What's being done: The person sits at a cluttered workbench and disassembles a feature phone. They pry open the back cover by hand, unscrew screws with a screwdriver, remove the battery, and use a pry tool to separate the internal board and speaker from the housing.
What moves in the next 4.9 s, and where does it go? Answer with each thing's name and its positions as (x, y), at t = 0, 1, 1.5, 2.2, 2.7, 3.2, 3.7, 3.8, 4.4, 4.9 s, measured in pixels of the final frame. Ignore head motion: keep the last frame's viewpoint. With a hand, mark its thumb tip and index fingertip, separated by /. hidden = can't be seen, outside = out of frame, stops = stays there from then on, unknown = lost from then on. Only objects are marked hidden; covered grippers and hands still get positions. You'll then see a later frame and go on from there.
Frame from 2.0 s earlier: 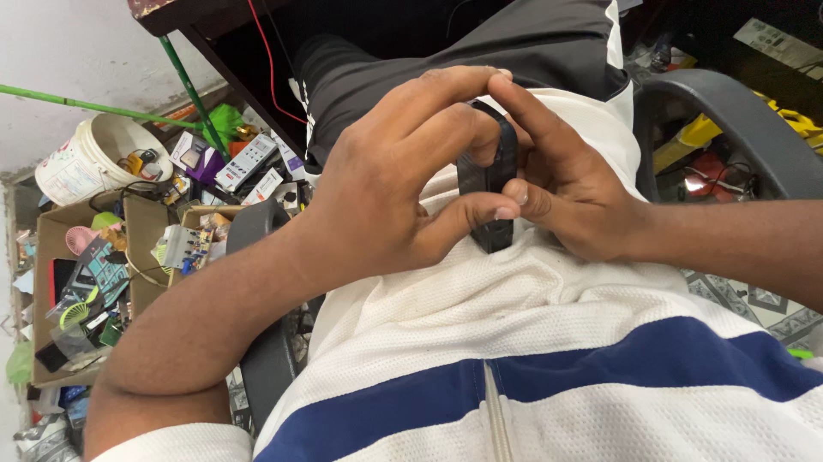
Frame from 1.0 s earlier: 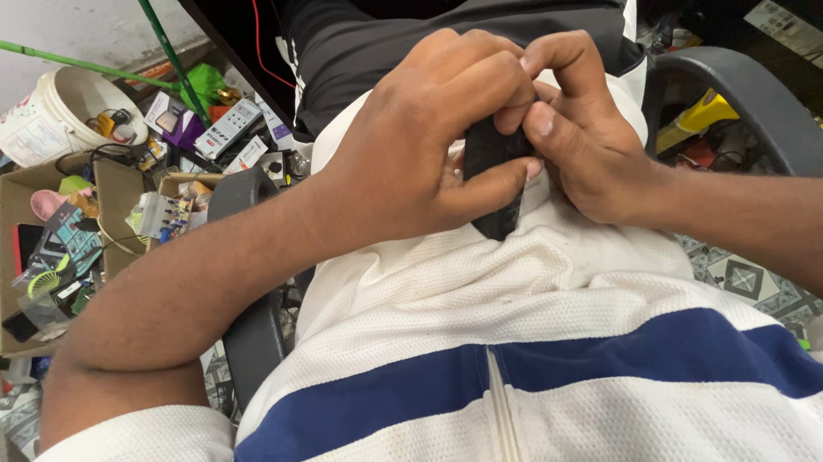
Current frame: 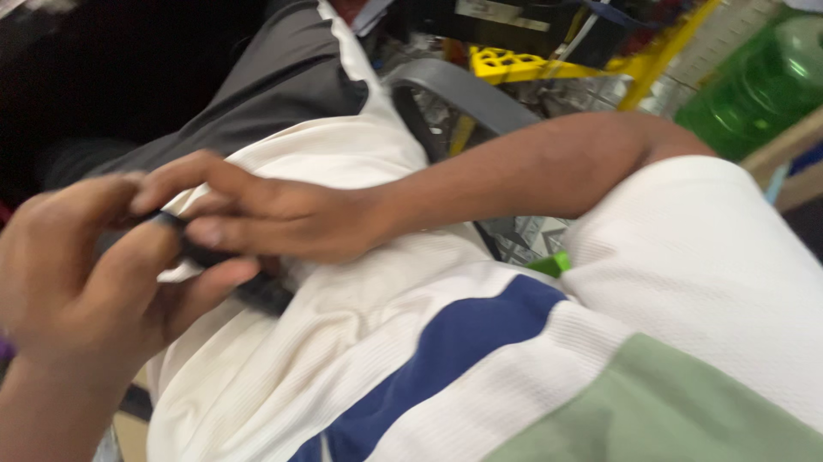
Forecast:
black feature phone: (221, 261) (59, 8) (163, 77) (46, 21) (66, 27) (69, 25) (77, 29) (79, 28) outside outside
black phone back cover: (216, 267) (59, 12) (163, 80) (46, 24) (56, 31) (66, 38) (72, 38) (74, 37) outside outside
right hand: (206, 227)/(164, 197) outside (156, 62)/(150, 87) (83, 44)/(73, 56) (100, 57)/(87, 57) (107, 55)/(90, 59) (105, 59)/(90, 63) (104, 58)/(90, 62) outside outside

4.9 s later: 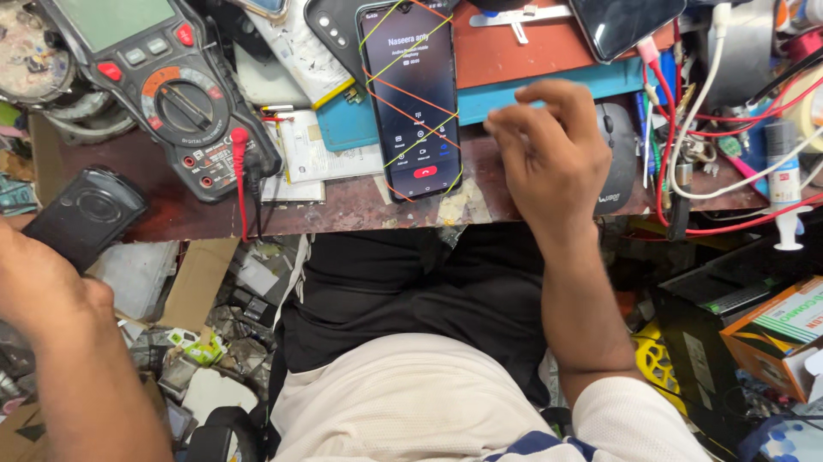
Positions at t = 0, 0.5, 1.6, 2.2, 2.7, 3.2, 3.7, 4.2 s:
black feature phone: (80, 226) (125, 222) (156, 206) (157, 203) (157, 200) (156, 211) (389, 280) (473, 231)
black phone back cover: (80, 222) (126, 218) (154, 203) (157, 200) (157, 197) (156, 208) (389, 277) (81, 184)
orange rubber band piece: (490, 121) (542, 145) (502, 172) (490, 167) (497, 96) (487, 104) (487, 104) hidden
left hand: outside/(36, 214) (33, 203)/(75, 213) (205, 219)/(129, 191) (204, 217)/(138, 191) (193, 219)/(135, 193) (186, 223)/(124, 200) (407, 315)/(358, 247) (165, 204)/(66, 170)
right hand: (495, 120)/(503, 117) (547, 155)/(561, 134) (506, 174)/(514, 168) (500, 168)/(504, 157) (510, 100)/(515, 88) (526, 83)/(533, 61) (451, 316)/(452, 217) (525, 283)/(546, 171)

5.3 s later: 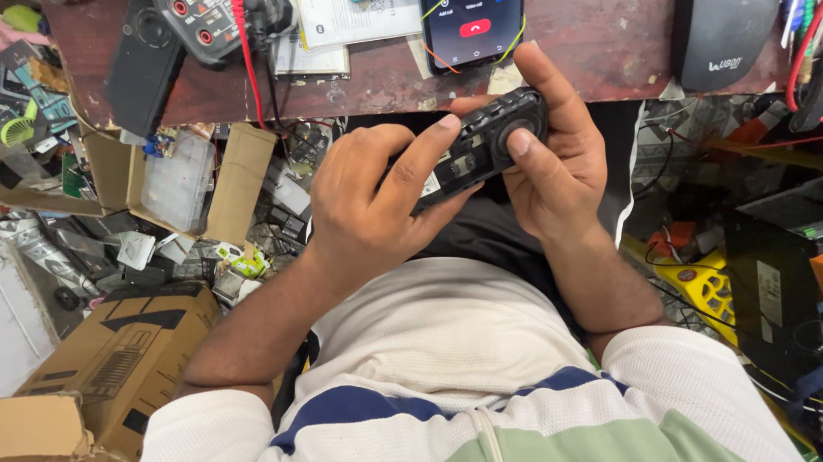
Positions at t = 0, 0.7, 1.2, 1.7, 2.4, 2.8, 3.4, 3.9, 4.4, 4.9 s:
left hand: (470, 177)/(448, 124) (464, 178)/(439, 122) (467, 172)/(443, 117) (470, 168)/(452, 110) (473, 164)/(453, 105) (472, 164)/(453, 104) (471, 167)/(450, 105) (473, 183)/(408, 104) (476, 191)/(394, 100) (473, 180)/(384, 79)
right hand: (522, 137)/(526, 58) (514, 131)/(516, 56) (514, 128)/(519, 51) (513, 119)/(523, 46) (521, 117)/(525, 43) (517, 120)/(525, 46) (515, 121)/(524, 41) (525, 118)/(535, 36) (528, 122)/(538, 38) (517, 121)/(537, 35)

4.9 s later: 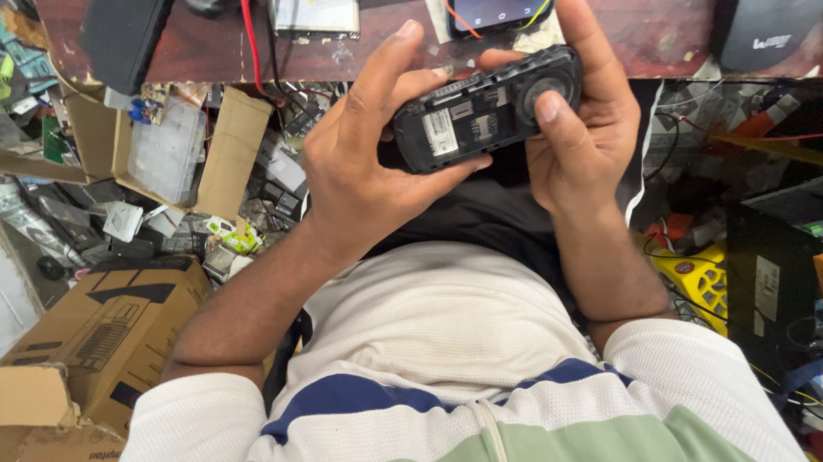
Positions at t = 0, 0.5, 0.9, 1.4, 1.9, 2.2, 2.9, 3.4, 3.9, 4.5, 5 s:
black feature phone: (487, 110) (486, 104) (469, 141) (403, 111) (442, 151) (483, 158) (530, 146) (567, 129) (567, 122) (576, 111) (575, 114)
blue precision screwdriver: hidden hidden outside outside outside outside outside outside outside outside (801, 60)
left hand: (490, 158)/(404, 33) (490, 150)/(412, 25) (473, 196)/(410, 93) (351, 95)/outside (412, 119)/(447, 57) (467, 121)/(501, 73) (513, 85)/(564, 57) (504, 43)/(603, 31) (525, 55)/(602, 27) (597, 94)/(612, 30) (597, 91)/(613, 34)
right hand: (542, 95)/outside (546, 87)/(567, 1) (547, 151)/(522, 45) (487, 173)/(472, 129) outside (818, 33)/outside outside outside outside (719, 76)/outside (709, 86)/(814, 89)

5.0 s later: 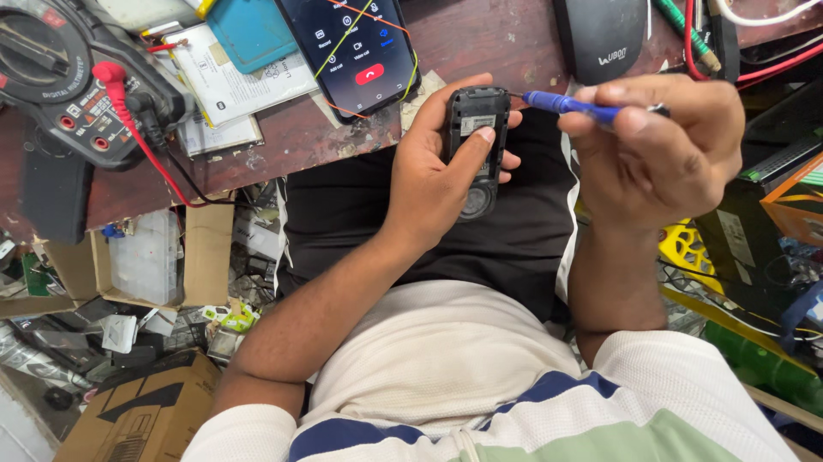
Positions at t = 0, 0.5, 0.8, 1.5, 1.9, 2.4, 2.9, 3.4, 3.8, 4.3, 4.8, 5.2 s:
black feature phone: (477, 151) (478, 153) (478, 155) (465, 175) (455, 187) (458, 194) (464, 201) (456, 200) (448, 201) (453, 210) (454, 203) (456, 198)
blue precision screwdriver: (585, 108) (582, 110) (589, 104) (575, 122) (547, 109) (570, 132) (584, 141) (553, 304) (522, 302) (549, 268) (520, 295) (537, 265)
left hand: (487, 130)/(486, 79) (490, 130)/(489, 80) (490, 130)/(487, 80) (499, 144)/(505, 132) (484, 135)/(489, 131) (489, 146)/(490, 143) (496, 153)/(496, 142) (496, 190)/(489, 152) (486, 190)/(482, 153) (489, 193)/(482, 160) (490, 192)/(485, 158) (495, 190)/(488, 152)
right hand: (561, 116)/(629, 109) (563, 97)/(623, 96) (578, 85)/(640, 67) (569, 113)/(681, 46) (688, 79)/(760, 38) outside (597, 151)/(659, 86) (530, 264)/(647, 313) (519, 250)/(646, 299) (547, 226)/(707, 244) (530, 236)/(656, 305) (550, 220)/(721, 236)

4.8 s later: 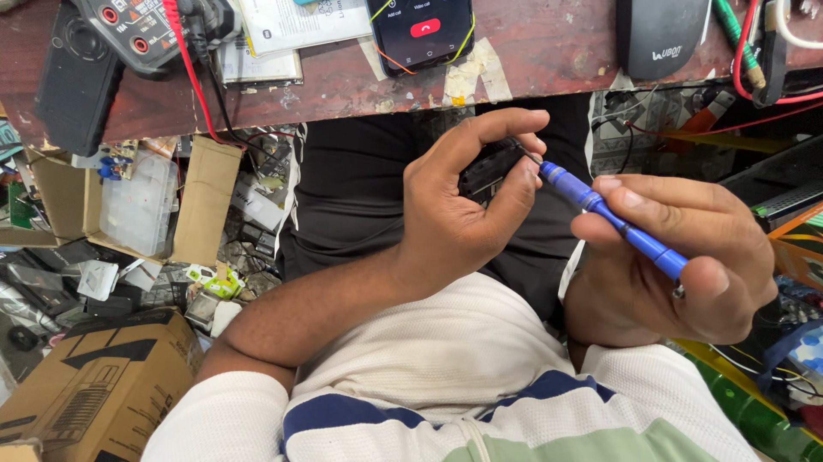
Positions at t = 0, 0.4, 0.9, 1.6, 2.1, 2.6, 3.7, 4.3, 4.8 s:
black feature phone: (491, 169) (492, 167) (493, 155) (493, 154) (506, 174) (540, 148) (548, 102) (549, 101) (596, 34)
blue precision screwdriver: (607, 216) (626, 197) (607, 184) (608, 166) (613, 161) (638, 108) (670, 106) (725, 117) (797, 119)
left hand: (530, 164)/(534, 126) (533, 164)/(535, 123) (532, 150)/(532, 112) (528, 145)/(524, 105) (542, 149)/(542, 105) (572, 113)/(574, 62) (575, 110)/(576, 53) (577, 112)/(574, 51) (569, 60)/outside
right hand: (568, 209)/(719, 265) (591, 194)/(792, 207) (575, 178)/(745, 203) (575, 156)/(713, 148) (606, 153)/(704, 127) (640, 129)/(760, 93) (659, 117)/outside (710, 120)/outside (794, 115)/outside

